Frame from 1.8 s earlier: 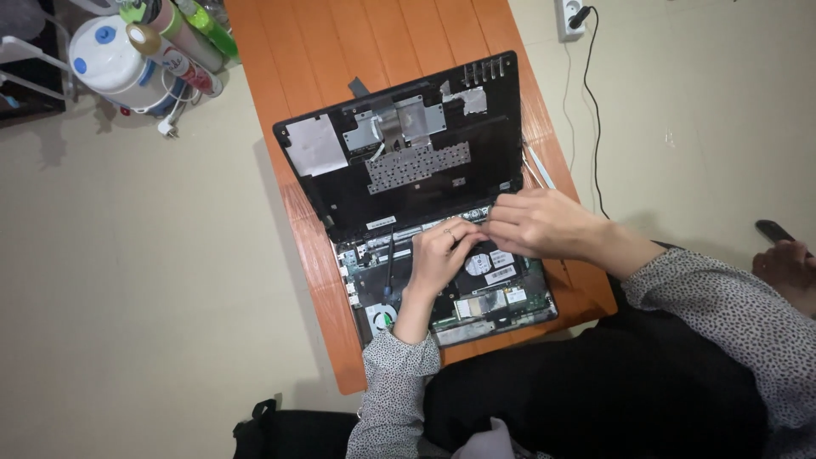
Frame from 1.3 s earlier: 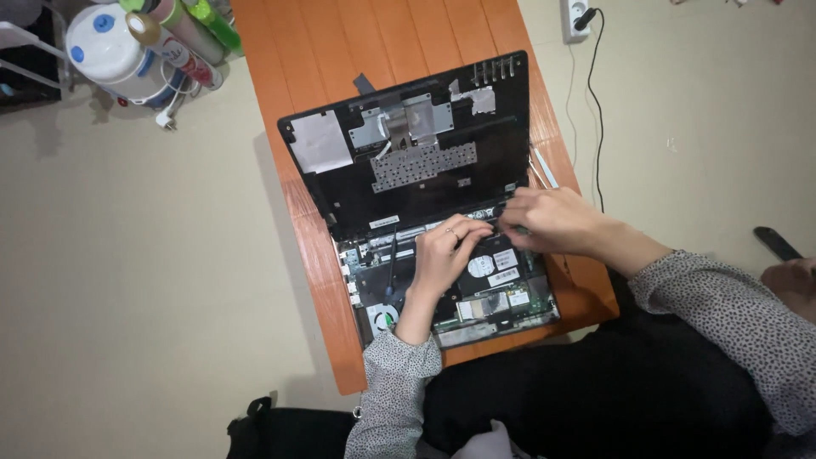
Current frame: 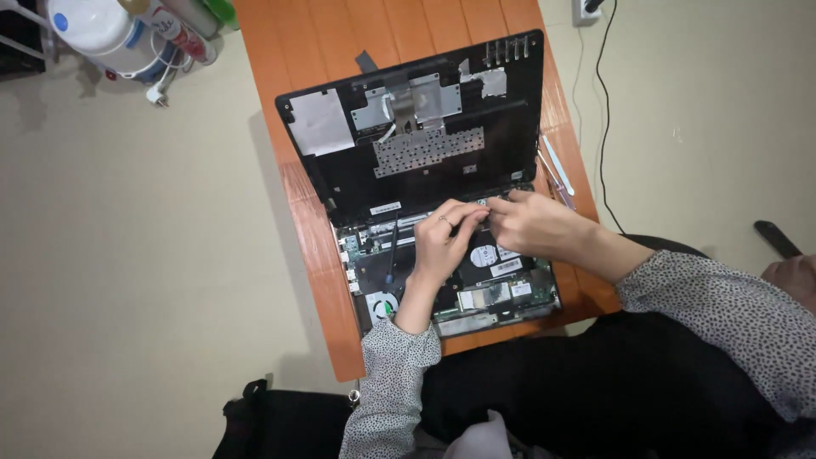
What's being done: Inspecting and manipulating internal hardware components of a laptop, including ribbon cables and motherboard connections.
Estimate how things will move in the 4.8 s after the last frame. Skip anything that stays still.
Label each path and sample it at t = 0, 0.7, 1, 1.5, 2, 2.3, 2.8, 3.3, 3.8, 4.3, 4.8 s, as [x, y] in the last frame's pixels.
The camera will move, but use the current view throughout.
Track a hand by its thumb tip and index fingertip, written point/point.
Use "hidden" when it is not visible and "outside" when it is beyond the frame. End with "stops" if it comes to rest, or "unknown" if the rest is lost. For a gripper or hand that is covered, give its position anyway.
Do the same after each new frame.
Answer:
small black screwdriver with yellow cap: hidden hidden hidden hidden hidden hidden hidden [480, 205] [474, 188] [493, 206] [470, 223]
left hand: [480, 211]/[487, 212] [478, 209]/[483, 207] [476, 208]/[482, 206] [472, 208]/[479, 207] [472, 207]/[478, 204] [472, 207]/[478, 205] [468, 207]/[476, 205] [499, 191]/[501, 191] [494, 175]/[493, 177] [510, 190]/[518, 194] [510, 247]/[493, 208]
right hand: [501, 217]/[502, 223] [519, 225]/[511, 221] [513, 223]/[502, 220] [514, 223]/[504, 221] [532, 231]/[508, 222] [537, 230]/[506, 223] [536, 234]/[510, 222] [736, 346]/[702, 353] outside [658, 297]/[644, 299] [572, 179]/[546, 161]

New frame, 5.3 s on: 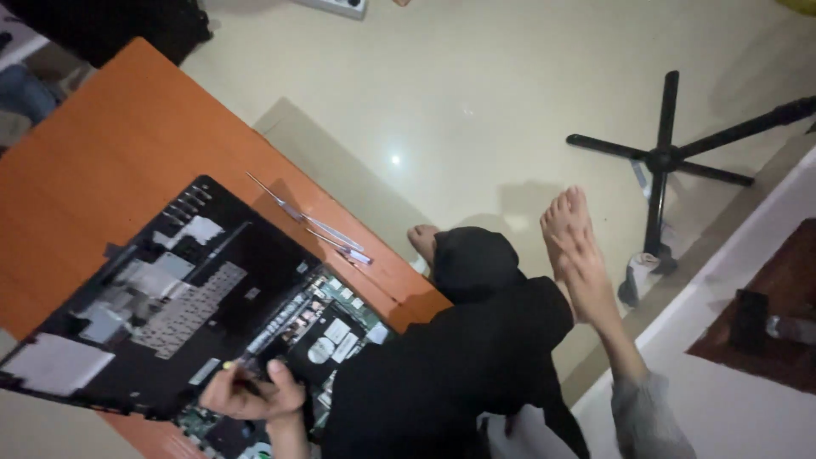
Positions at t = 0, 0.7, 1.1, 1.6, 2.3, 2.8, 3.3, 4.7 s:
small black screwdriver with yellow cap: [247, 376] [241, 379] [236, 379] [232, 381] [229, 379] [233, 373] [234, 389] [267, 302]
left hand: [271, 365]/[234, 366] [251, 370]/[211, 369] [241, 373]/[197, 373] [234, 368]/[192, 370] [231, 366]/[195, 364] [240, 352]/[202, 360] [246, 380]/[229, 376] [247, 362]/[235, 345]
right hand: [556, 258]/[555, 229] [556, 241]/[552, 247] [560, 233]/[561, 232] [547, 232]/[544, 201] [540, 228]/[524, 213] [539, 208]/[520, 213] [545, 224]/[573, 230] [281, 307]/[263, 301]

